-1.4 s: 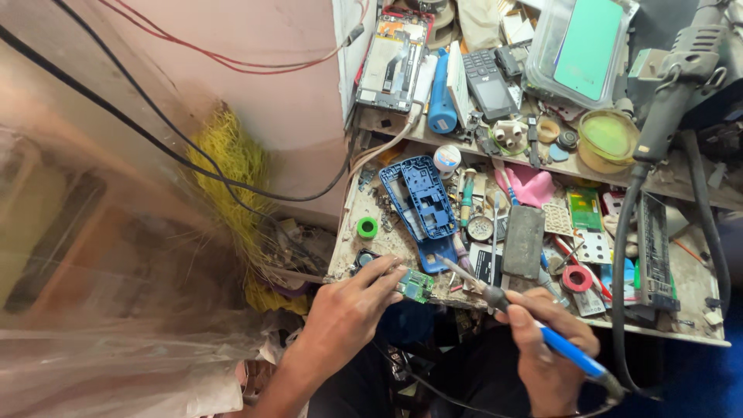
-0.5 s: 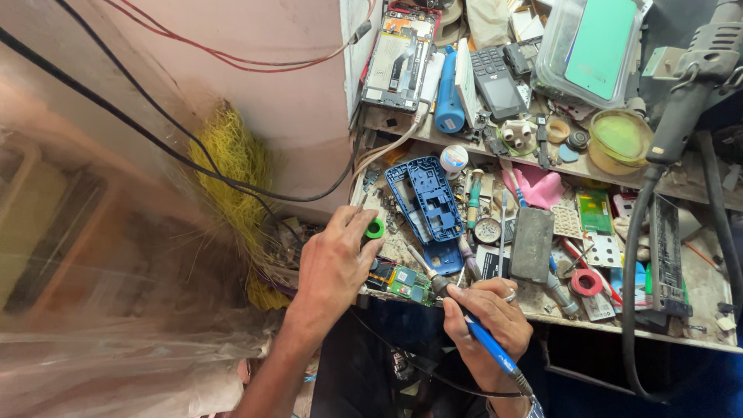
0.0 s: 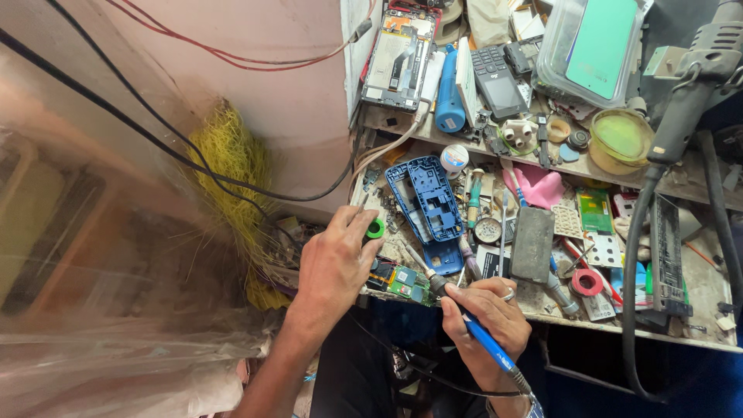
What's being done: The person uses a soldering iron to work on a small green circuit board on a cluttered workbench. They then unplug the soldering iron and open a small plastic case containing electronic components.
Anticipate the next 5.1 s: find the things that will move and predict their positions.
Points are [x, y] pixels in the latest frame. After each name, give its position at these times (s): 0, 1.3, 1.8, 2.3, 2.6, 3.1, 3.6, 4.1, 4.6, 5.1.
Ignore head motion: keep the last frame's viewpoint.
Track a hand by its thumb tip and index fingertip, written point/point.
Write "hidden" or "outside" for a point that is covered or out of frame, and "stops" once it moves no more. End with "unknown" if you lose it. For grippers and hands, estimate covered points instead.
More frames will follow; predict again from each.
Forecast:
blue-handled soldering iron: [466, 313] [534, 308] [546, 346] [532, 350] [526, 348] [524, 349] [523, 350] [524, 349] [525, 349] [541, 346]
small green circuit board: [399, 279] [399, 279] [413, 287] [415, 288] stops
left hand: [382, 240]/[374, 211] [382, 250]/[376, 213] [414, 307]/[415, 276] stops
right hand: [443, 299]/[452, 286] [536, 293]/[520, 285] [530, 335]/[527, 323] [515, 340]/[514, 324] [509, 340]/[511, 323] [508, 340]/[511, 324] [508, 342]/[512, 325] [509, 342]/[511, 325] [510, 341]/[512, 323] [523, 340]/[520, 323]

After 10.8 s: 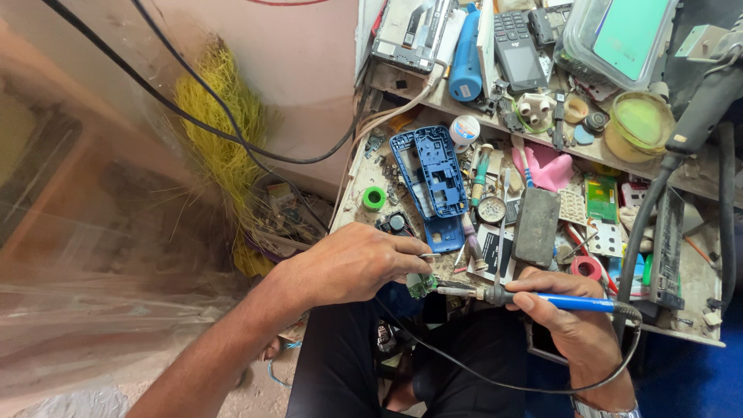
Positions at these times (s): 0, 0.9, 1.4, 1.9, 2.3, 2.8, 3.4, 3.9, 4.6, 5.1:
blue-handled soldering iron: [527, 298] [528, 299] [528, 299] [564, 302] [577, 334] [617, 337] [596, 258] [707, 299] [624, 306] [546, 285]
small green circuit board: [418, 280] [419, 280] [419, 280] [415, 272] [416, 265] [425, 262] [414, 256] stops
grey rectangular block: [535, 228] [535, 228] [535, 228] [535, 228] [535, 228] [535, 228] [535, 228] [603, 240] [546, 253] [504, 239]
left hand: [395, 280]/[425, 270] [400, 281]/[425, 270] [398, 281]/[426, 268] [402, 283]/[424, 263] [406, 281]/[419, 258] [401, 261]/[441, 229] [489, 284]/[517, 230] [489, 265]/[544, 215] [499, 260]/[524, 205] [454, 246]/[464, 209]
right hand: [517, 298]/[509, 286] [519, 299]/[511, 287] [518, 299]/[511, 287] [564, 299]/[546, 285] [585, 331]/[568, 319] [635, 364]/[620, 326] [535, 262]/[602, 234] [627, 285]/[700, 263] [567, 296]/[624, 272] [490, 280]/[552, 257]

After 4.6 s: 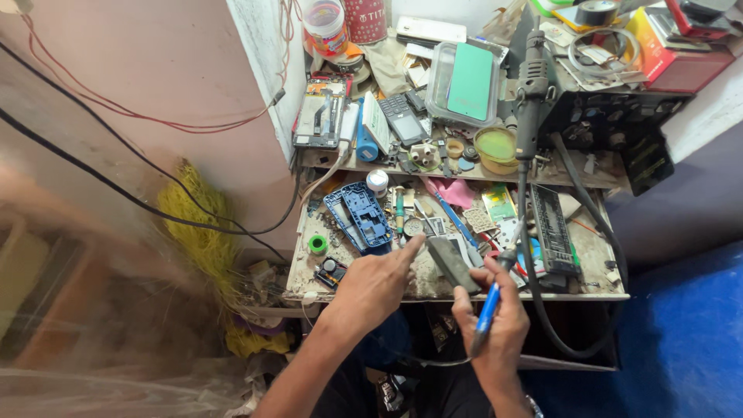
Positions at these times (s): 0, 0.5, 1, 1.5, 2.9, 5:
blue-handled soldering iron: [497, 284] [444, 285] [520, 292] [518, 276] hidden hidden
grey rectangular block: [453, 265] [420, 262] hidden hidden [421, 258] [421, 258]
left hand: [411, 277]/[415, 231] [365, 272]/[365, 242] [455, 251]/[462, 243] [451, 275]/[473, 255] unknown
right hand: [459, 289]/[488, 259] [407, 294]/[438, 262] [484, 291]/[510, 268] [504, 286]/[516, 253] [449, 151]/[436, 69] outside

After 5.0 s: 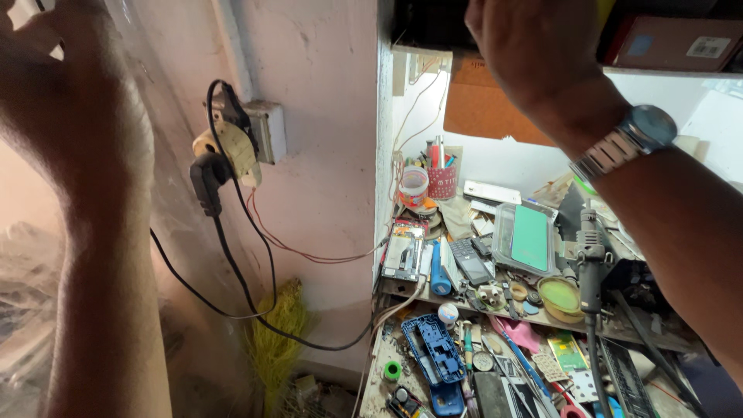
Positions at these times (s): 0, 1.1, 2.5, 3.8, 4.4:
left hand: [82, 22]/outside outside outside outside outside
right hand: outside/[514, 10] outside outside outside outside

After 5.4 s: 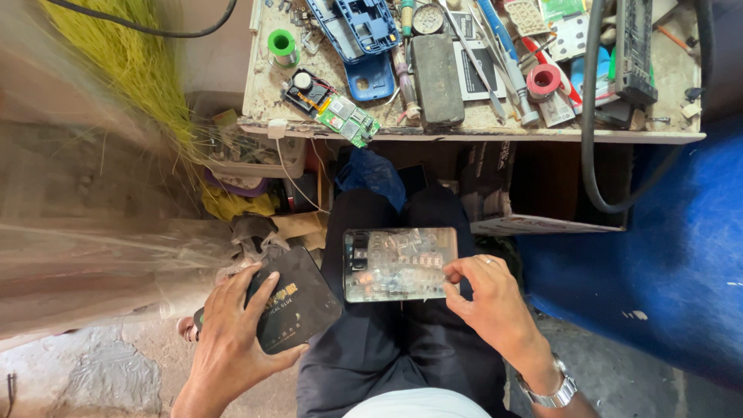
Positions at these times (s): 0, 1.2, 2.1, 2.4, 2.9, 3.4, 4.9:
black case lid with gold lettering: [283, 302] [279, 305] [277, 306] [274, 306] [275, 306] [275, 306] [272, 312]
right hand: [448, 289]/[451, 273] [427, 281]/[427, 270] [450, 252]/[448, 242] [426, 257]/[432, 232] [427, 263]/[431, 238] [437, 260]/[442, 250] [423, 248]/[425, 239]

